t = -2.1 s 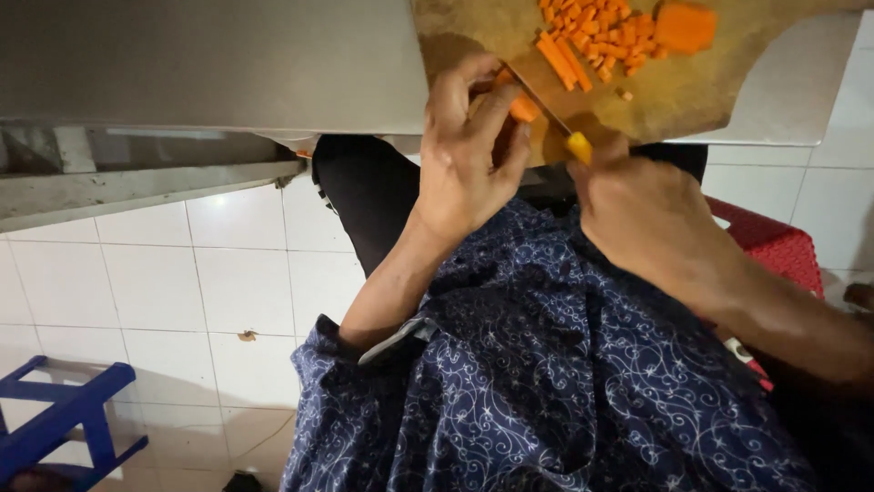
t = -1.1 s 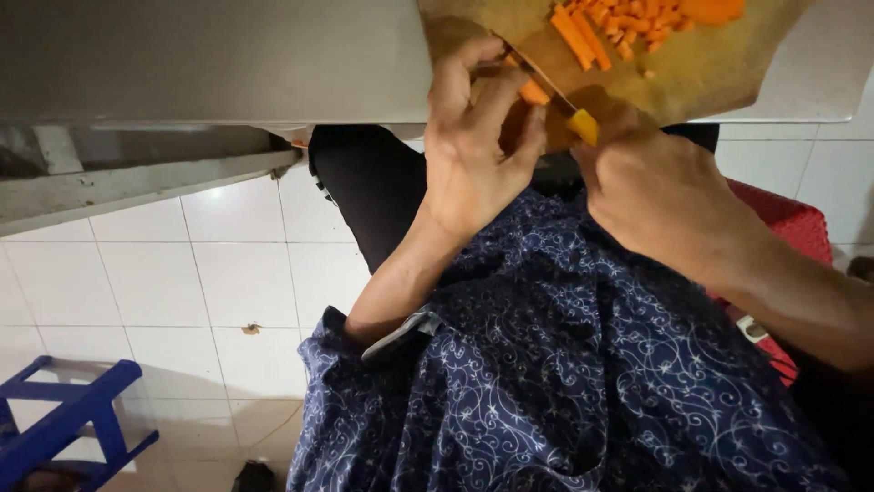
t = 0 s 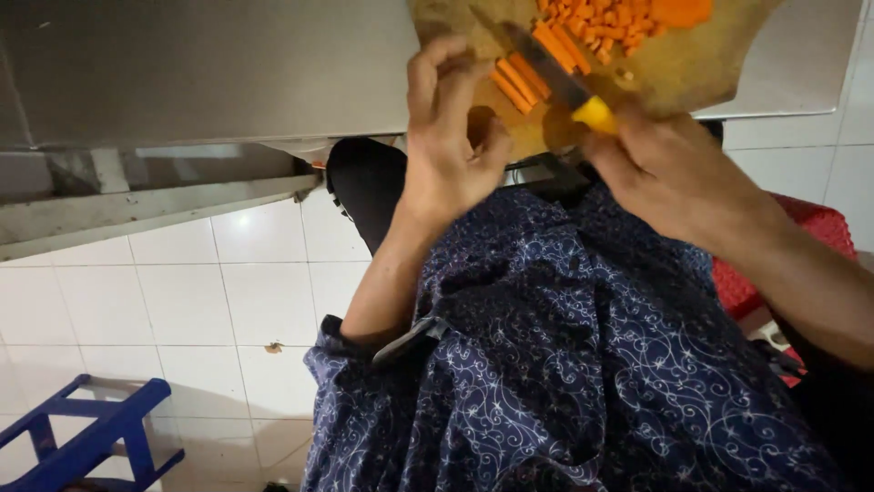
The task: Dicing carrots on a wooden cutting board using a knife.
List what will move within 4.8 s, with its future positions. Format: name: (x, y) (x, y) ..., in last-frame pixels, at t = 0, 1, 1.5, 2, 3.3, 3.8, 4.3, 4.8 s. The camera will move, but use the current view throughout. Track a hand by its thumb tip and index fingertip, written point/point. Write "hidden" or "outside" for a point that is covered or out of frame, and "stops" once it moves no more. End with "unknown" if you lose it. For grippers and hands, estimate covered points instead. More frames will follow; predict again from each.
yellow-handled knife: (571, 93) (578, 115) (551, 121) (585, 114) (567, 134) (558, 108) (561, 133) (558, 138)
bunch of carrot strips: (519, 83) (508, 101) (505, 108) (512, 100) (506, 99) (502, 105) (506, 107) (499, 111)
left hand: (487, 117)/(491, 67) (488, 128)/(480, 105) (533, 117)/(520, 97) (481, 80)/(479, 86) (505, 125)/(497, 113) stops
right hand: (592, 142)/(591, 138) (597, 152)/(629, 157) (590, 140)/(624, 148) (614, 146)/(609, 87) (584, 178)/(613, 173) (568, 144)/(567, 95) (569, 176)/(607, 172) (568, 174)/(605, 164)

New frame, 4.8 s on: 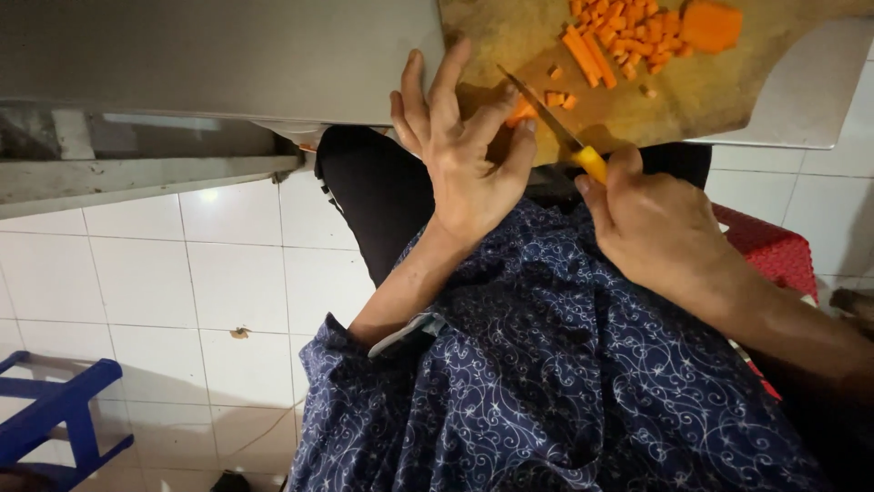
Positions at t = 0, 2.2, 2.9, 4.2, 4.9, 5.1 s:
yellow-handled knife: (574, 145) (851, 189) (804, 203) (818, 117) (598, 126) (590, 129)
bunch of carrot strips: (520, 111) (541, 114) (541, 114) (541, 114) (487, 113) (484, 115)
left hand: (528, 122)/(523, 109) (587, 99)/(605, 71) (591, 76)/(606, 53) (536, 119)/(510, 93) (528, 107)/(510, 105) (529, 108)/(513, 107)
right hand: (582, 183)/(617, 176) (836, 207)/(846, 218) (787, 219)/(792, 210) (805, 156)/(806, 152) (619, 170)/(635, 151) (612, 173)/(629, 147)

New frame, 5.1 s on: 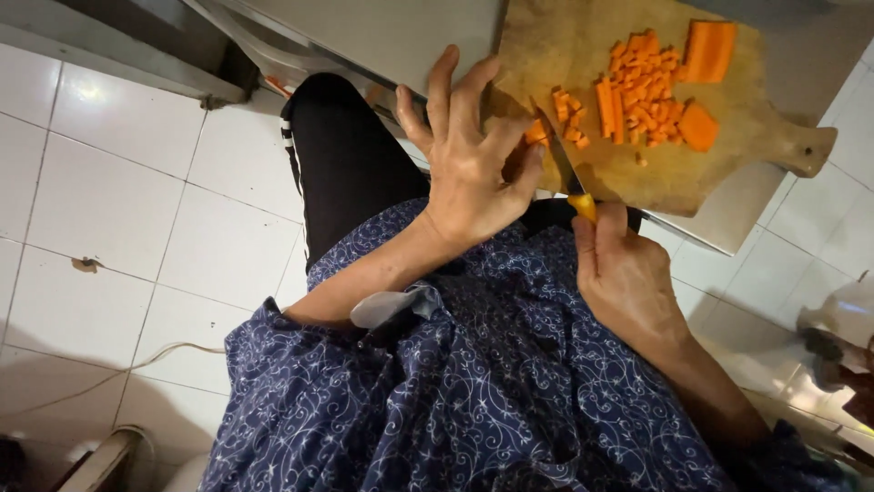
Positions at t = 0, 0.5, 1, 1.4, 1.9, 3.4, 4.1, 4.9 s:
yellow-handled knife: (572, 182) (564, 169) (565, 182) (557, 166) (668, 163) (573, 188) (637, 161) (640, 170)
bunch of carrot strips: (610, 109) (610, 109) (610, 109) (610, 109) (612, 117) (657, 37) (593, 110) (585, 105)
left hand: (540, 142)/(526, 135) (539, 145)/(531, 144) (541, 140)/(531, 141) (540, 139)/(525, 145) (590, 129)/(602, 108) (659, 46)/(643, 42) (605, 145)/(570, 103) (566, 109)/(571, 91)
right hand: (578, 226)/(597, 209) (561, 208)/(591, 193) (563, 221)/(584, 210) (554, 205)/(586, 178) (656, 202)/(677, 222) (588, 227)/(595, 212) (633, 200)/(649, 207) (639, 206)/(659, 208)

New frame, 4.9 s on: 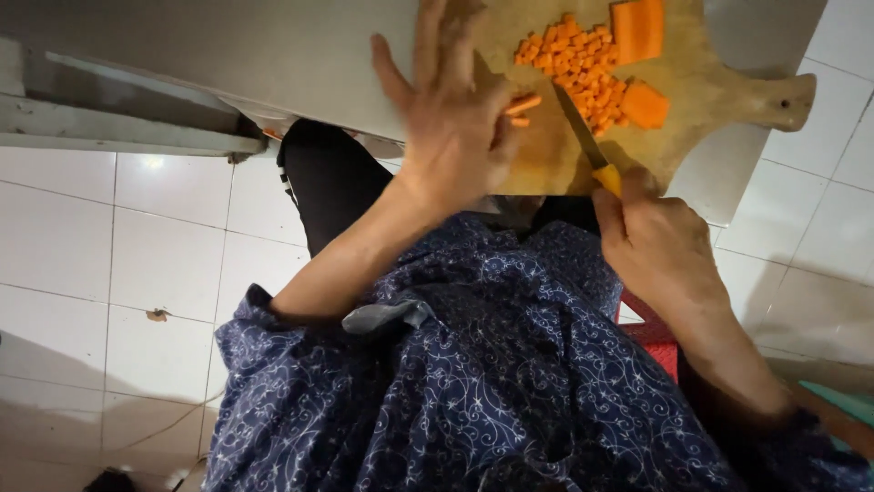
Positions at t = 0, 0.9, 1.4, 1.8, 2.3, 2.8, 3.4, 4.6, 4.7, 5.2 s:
yellow-handled knife: (597, 159) (584, 158) (582, 169) (577, 165) (566, 147) (587, 131) (575, 151) (578, 193) (584, 188) (561, 164)
bunch of carrot strips: (519, 109) (495, 116) (478, 113) (483, 104) (459, 86) (501, 103) (499, 111) (500, 115) (503, 115) (510, 121)
left hand: (499, 117)/(497, 101) (481, 125)/(471, 120) (459, 124)/(444, 131) (475, 117)/(459, 131) (452, 96)/(438, 110) (489, 117)/(465, 114) (492, 139)/(471, 113) (487, 131)/(479, 133) (488, 132)/(482, 135) (495, 142)/(488, 148)
right hand: (599, 196)/(626, 193) (590, 199)/(616, 191) (586, 211)/(614, 195) (580, 211)/(603, 199) (577, 188)/(594, 169) (597, 167)/(615, 151) (583, 190)/(603, 179) (589, 230)/(610, 236) (592, 225)/(613, 216) (566, 206)/(589, 199)

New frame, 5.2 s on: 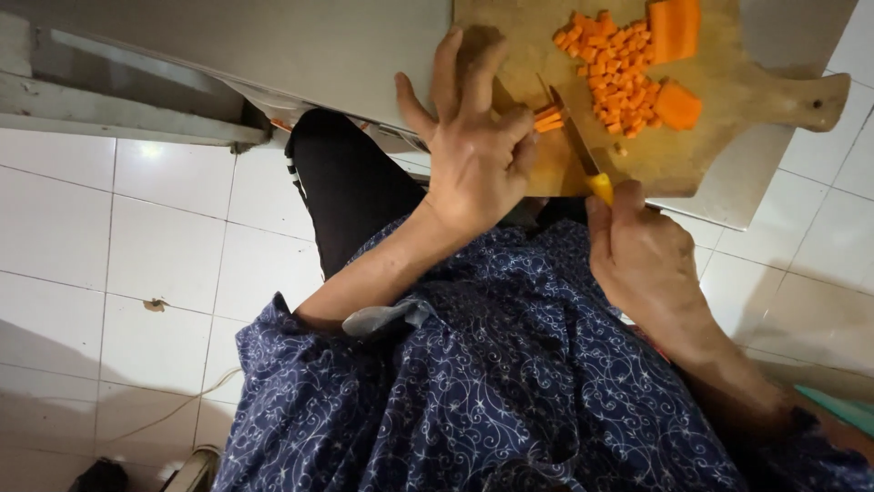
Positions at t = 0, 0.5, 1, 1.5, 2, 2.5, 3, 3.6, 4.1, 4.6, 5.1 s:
yellow-handled knife: (589, 164) (585, 173) (579, 159) (594, 166) (592, 164) (602, 158) (580, 170) (600, 149) (617, 129) (575, 168) (566, 169)
left hand: (524, 140)/(518, 146) (528, 144)/(518, 141) (529, 138)/(515, 137) (528, 136)/(521, 132) (529, 135)/(519, 132) (530, 134)/(519, 135) (530, 134)/(520, 132) (527, 141)/(520, 124) (555, 149)/(581, 100) (526, 135)/(517, 127) (522, 135)/(515, 138)
right hand: (593, 207)/(616, 201) (582, 212)/(608, 201) (577, 199)/(602, 195) (588, 208)/(619, 208) (584, 203)/(622, 206) (593, 196)/(628, 191) (573, 208)/(608, 202) (602, 188)/(627, 189) (611, 174)/(632, 194) (579, 209)/(596, 205) (567, 208)/(586, 216)

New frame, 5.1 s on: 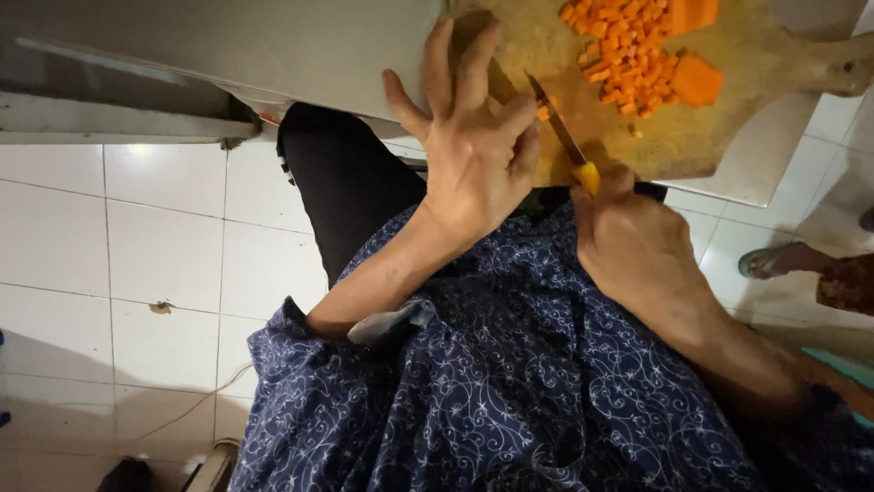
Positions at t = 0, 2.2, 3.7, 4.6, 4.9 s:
yellow-handled knife: (576, 156) (644, 154) (623, 133) (640, 142) (645, 142)
large rectangular carrot slab: (692, 12) outside (635, 98) stops
left hand: (529, 123)/(522, 128) outside (595, 148)/(621, 92) (592, 143)/(640, 80) (575, 80)/outside
right hand: (580, 198)/(600, 204) (648, 198)/(661, 177) (631, 173)/(666, 180) (646, 180)/(674, 163) (647, 184)/(680, 173)

